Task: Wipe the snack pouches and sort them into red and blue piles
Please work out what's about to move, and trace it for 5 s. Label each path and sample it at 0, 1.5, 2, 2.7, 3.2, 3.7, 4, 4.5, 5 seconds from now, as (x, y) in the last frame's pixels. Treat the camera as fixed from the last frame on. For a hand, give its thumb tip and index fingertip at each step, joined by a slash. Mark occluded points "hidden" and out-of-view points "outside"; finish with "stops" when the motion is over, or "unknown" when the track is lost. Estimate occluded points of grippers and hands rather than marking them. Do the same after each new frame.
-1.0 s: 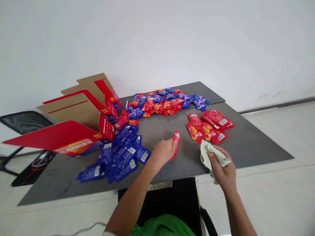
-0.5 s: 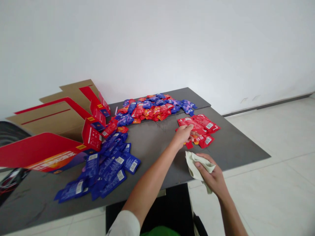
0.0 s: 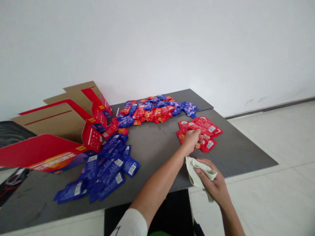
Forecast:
white wiping cloth: (198, 172) (199, 171) (198, 171) (200, 169) (199, 168) (198, 169) (198, 168) (151, 174) (152, 146)
red snack pouch: hidden hidden (156, 117) (164, 136) (149, 162) (153, 165) (155, 165) (153, 160) (152, 166)
left hand: (200, 131)/(202, 133) (164, 113)/(160, 110) (160, 113)/(158, 111) (153, 139)/(155, 145) (150, 169)/(151, 171) (160, 192)/(159, 191) (170, 199)/(167, 182) (157, 196)/(160, 189) (156, 196)/(159, 190)
right hand: (197, 169)/(196, 162) (198, 169)/(198, 162) (197, 168)/(197, 162) (196, 167)/(199, 159) (195, 165)/(199, 158) (195, 165)/(198, 158) (194, 165)/(198, 158) (156, 174)/(147, 167) (154, 148)/(149, 140)

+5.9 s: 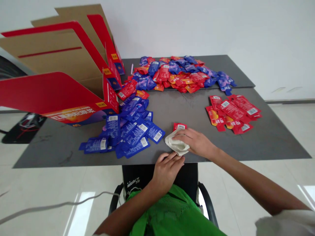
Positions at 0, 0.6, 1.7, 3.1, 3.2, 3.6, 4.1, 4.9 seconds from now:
white wiping cloth: (177, 142) (175, 147) (183, 115) (218, 137) (215, 137) (185, 146) (185, 116) (184, 144)
red snack pouch: (180, 129) (179, 132) (179, 136) (185, 136) (184, 136) (183, 130) (184, 137) (182, 129)
left hand: (184, 163)/(186, 159) (183, 162)/(185, 160) (184, 163)/(186, 160) (185, 151)/(187, 140) (186, 161)/(189, 150) (187, 164)/(189, 155) stops
right hand: (181, 144)/(172, 140) (181, 149)/(170, 143) (186, 116)/(182, 108) (218, 134)/(219, 128) (216, 134)/(216, 128) (189, 147)/(182, 139) (187, 118)/(182, 108) (189, 144)/(180, 135)

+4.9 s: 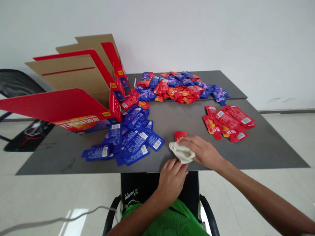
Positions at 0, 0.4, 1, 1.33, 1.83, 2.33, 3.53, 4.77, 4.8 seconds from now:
white wiping cloth: (182, 152) (179, 126) (179, 134) (205, 129) (223, 148) (223, 149) (222, 150) stops
red snack pouch: (181, 138) (182, 144) (183, 148) (183, 142) (186, 138) (170, 140) hidden (133, 111) (133, 111)
left hand: (187, 171)/(189, 164) (187, 171)/(188, 162) (187, 171)/(188, 162) (193, 159)/(189, 153) (186, 144)/(183, 138) (169, 128)/(166, 134) unknown
right hand: (186, 152)/(178, 143) (181, 127)/(177, 120) (182, 137)/(176, 129) (205, 130)/(205, 121) (223, 147)/(224, 140) (222, 147)/(222, 140) (221, 147)/(221, 140) stops

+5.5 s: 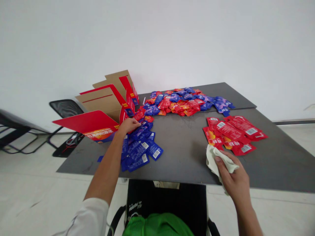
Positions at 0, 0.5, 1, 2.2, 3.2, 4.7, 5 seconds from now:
white wiping cloth: (218, 161) (214, 163) (213, 165) (213, 165) (214, 164) (177, 144) (179, 140)
red snack pouch: (137, 120) (185, 114) (232, 130) stops
red snack pouch: hidden hidden hidden (196, 106) (190, 121) (180, 158) (181, 156)
left hand: (141, 124)/(138, 127) (182, 107)/(179, 113) (227, 126)/(226, 128) (202, 109)/(197, 105) (187, 103)/(186, 110) (185, 184)/(185, 171) (187, 185)/(185, 168)
right hand: (216, 159)/(219, 153) (214, 162)/(215, 154) (214, 163)/(213, 155) (213, 163)/(212, 156) (213, 163)/(214, 155) (179, 147)/(173, 140) (180, 143)/(175, 135)

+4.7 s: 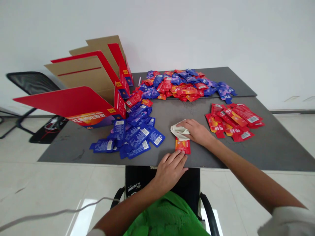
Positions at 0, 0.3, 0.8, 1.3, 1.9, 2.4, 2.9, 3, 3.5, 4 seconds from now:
white wiping cloth: (180, 131) (184, 127) (179, 122) (179, 134) (182, 146) (185, 121) (179, 130) (181, 122) (216, 148) (216, 148)
red snack pouch: (183, 144) (183, 143) (182, 141) (183, 146) (182, 135) (183, 143) (183, 144) (183, 141) (185, 141) (187, 131)
left hand: (187, 169)/(187, 157) (188, 169)/(187, 154) (187, 168)/(187, 154) (187, 168)/(187, 154) (186, 168)/(186, 159) (187, 168)/(187, 154) (187, 168)/(187, 154) (188, 169)/(187, 155) (187, 133)/(179, 125) (191, 128)/(189, 128)
right hand: (181, 133)/(176, 127) (185, 130)/(180, 121) (181, 124)/(177, 118) (181, 136)/(175, 130) (185, 148)/(178, 141) (186, 124)/(182, 115) (181, 131)/(177, 124) (182, 124)/(180, 118) (215, 145)/(217, 138) (215, 147)/(219, 140)

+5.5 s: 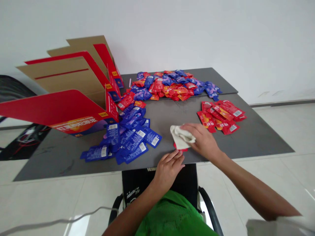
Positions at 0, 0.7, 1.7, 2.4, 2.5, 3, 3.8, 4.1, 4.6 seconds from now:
white wiping cloth: (182, 137) (176, 148) (183, 122) (184, 122) (192, 119) (216, 149) (215, 151) stops
red snack pouch: (180, 147) (183, 134) (182, 139) (182, 139) (183, 139) (184, 139) (200, 117) (213, 103) (220, 103)
left hand: (183, 165)/(184, 159) (183, 165)/(184, 159) (184, 164)/(185, 158) (184, 164)/(185, 159) (185, 164)/(185, 159) (193, 151)/(182, 138) (201, 117)/(200, 127) (217, 101)/(216, 111) (224, 100)/(227, 105)
right hand: (185, 139)/(179, 129) (182, 148)/(174, 139) (185, 124)/(182, 116) (187, 125)/(184, 118) (193, 121)/(192, 113) (215, 147)/(219, 141) (214, 149)/(215, 143) stops

